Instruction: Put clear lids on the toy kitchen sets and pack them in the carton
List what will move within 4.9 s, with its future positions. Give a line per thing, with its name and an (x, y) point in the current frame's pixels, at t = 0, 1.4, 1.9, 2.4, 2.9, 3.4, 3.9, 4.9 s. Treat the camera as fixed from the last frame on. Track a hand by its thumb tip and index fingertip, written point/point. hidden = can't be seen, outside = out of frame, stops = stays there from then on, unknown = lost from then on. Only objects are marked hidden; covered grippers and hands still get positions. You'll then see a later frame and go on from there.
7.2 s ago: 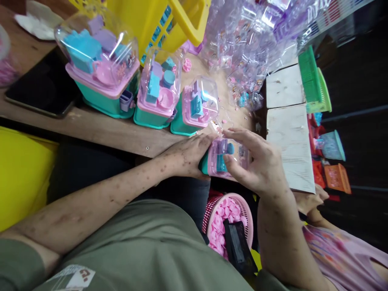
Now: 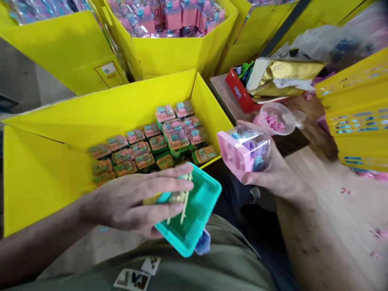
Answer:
teal toy kitchen base: (189, 209) (239, 233) (243, 227) (248, 226) (223, 260) (217, 246) (216, 247) (236, 267)
pink toy kitchen top with clear lid: (244, 151) (331, 235) (335, 245) (339, 257) (272, 258) (253, 230) (247, 232) (252, 242)
left hand: (166, 231)/(185, 210) (206, 278)/(243, 201) (208, 273)/(242, 180) (218, 272)/(245, 191) (235, 266)/(239, 221) (225, 232)/(228, 217) (217, 216)/(227, 215) (234, 256)/(241, 213)
right hand: (239, 182)/(237, 124) outside/(308, 181) unknown

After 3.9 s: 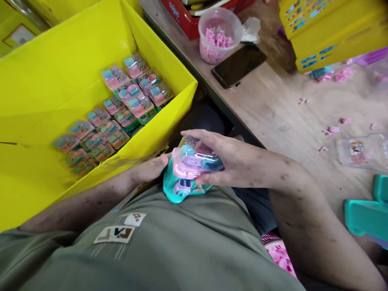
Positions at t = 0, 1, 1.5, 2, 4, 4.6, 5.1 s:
teal toy kitchen base: (180, 183) (186, 188) (206, 141) (202, 141) (240, 159) (242, 157) (249, 180)
pink toy kitchen top with clear lid: (196, 158) (201, 165) (245, 150) (240, 153) (216, 133) (216, 132) (217, 167)
left hand: (168, 154)/(194, 158) (180, 179)/(200, 149) (214, 199)/(209, 118) (210, 194)/(206, 114) (202, 160)/(224, 93) (215, 152)/(216, 108) (211, 155)/(224, 113)
right hand: (198, 180)/(181, 133) (223, 165)/(196, 135) (270, 128)/(204, 129) (273, 133)/(210, 127) (247, 158)/(238, 127) (243, 153)/(244, 129) (263, 159)/(215, 135)

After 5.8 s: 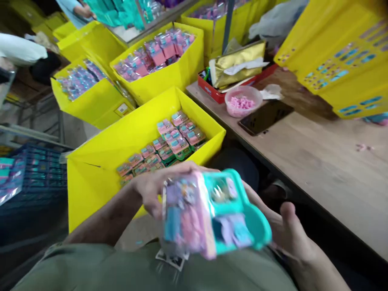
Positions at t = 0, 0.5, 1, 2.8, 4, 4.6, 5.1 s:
teal toy kitchen base: (233, 212) (177, 166) hidden hidden hidden hidden hidden
pink toy kitchen top with clear lid: (187, 215) (169, 163) hidden hidden hidden hidden hidden
left hand: (153, 221)/(197, 177) (168, 157)/(173, 164) unknown
right hand: (288, 197)/(227, 178) (311, 199)/(239, 181) (288, 186)/(232, 176) (257, 180)/(224, 174) outside outside outside

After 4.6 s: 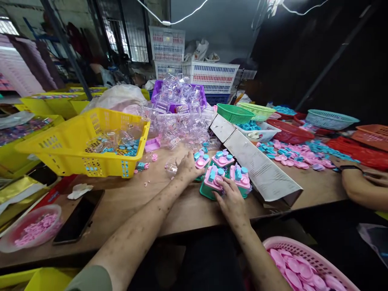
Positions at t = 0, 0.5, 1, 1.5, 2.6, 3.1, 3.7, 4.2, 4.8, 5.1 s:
pink and teal toy kitchen set: (201, 162) (138, 202) (138, 201) (112, 209) (138, 201) (141, 199) (142, 198) (141, 199) (118, 201) (118, 201)
pink and teal toy kitchen set: (213, 182) (170, 209) (170, 209) (170, 209) (170, 209) (170, 209) (170, 209) (170, 209) (170, 209) (174, 202)
clear plastic lid: (172, 168) (172, 168) (174, 151) (135, 203) (128, 189) (125, 198) (127, 196) (129, 197) (113, 194) (113, 194)
left hand: (206, 170)/(196, 155) (147, 214)/(120, 190) (145, 221)/(124, 186) (137, 238)/(115, 179) (144, 221)/(134, 188) (150, 219)/(135, 191) (150, 217)/(136, 193) (149, 219)/(135, 193) (153, 247)/(149, 210) (178, 224)/(163, 186)
right hand: (216, 189)/(215, 180) (187, 197)/(183, 189) (175, 151)/(181, 160) (125, 206)/(129, 207) (121, 195)/(113, 179) (120, 205)/(111, 188) (124, 202)/(116, 189) (121, 204)/(117, 189) (185, 160)/(189, 158) (183, 147)/(188, 149)

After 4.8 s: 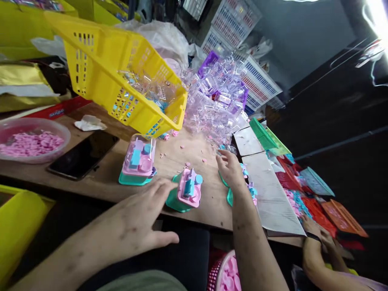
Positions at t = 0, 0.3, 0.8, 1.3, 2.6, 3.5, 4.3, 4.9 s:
clear plastic lid: hidden hidden (210, 177) (198, 174) (187, 181) (185, 181) (189, 184) (192, 189)
left hand: (171, 229)/(177, 191) (185, 211)/(188, 169) (186, 210)/(187, 168) (187, 210)/(187, 169) (185, 204)/(183, 168) (187, 206)/(182, 172) (185, 212)/(182, 169) (182, 211)/(180, 173)
right hand: (214, 155)/(214, 154) (212, 140)/(215, 144) (210, 175)/(209, 161) (201, 171)/(199, 155) (184, 179)/(179, 165) (181, 178)/(175, 167) (185, 177)/(181, 165) (165, 162)/(164, 158)

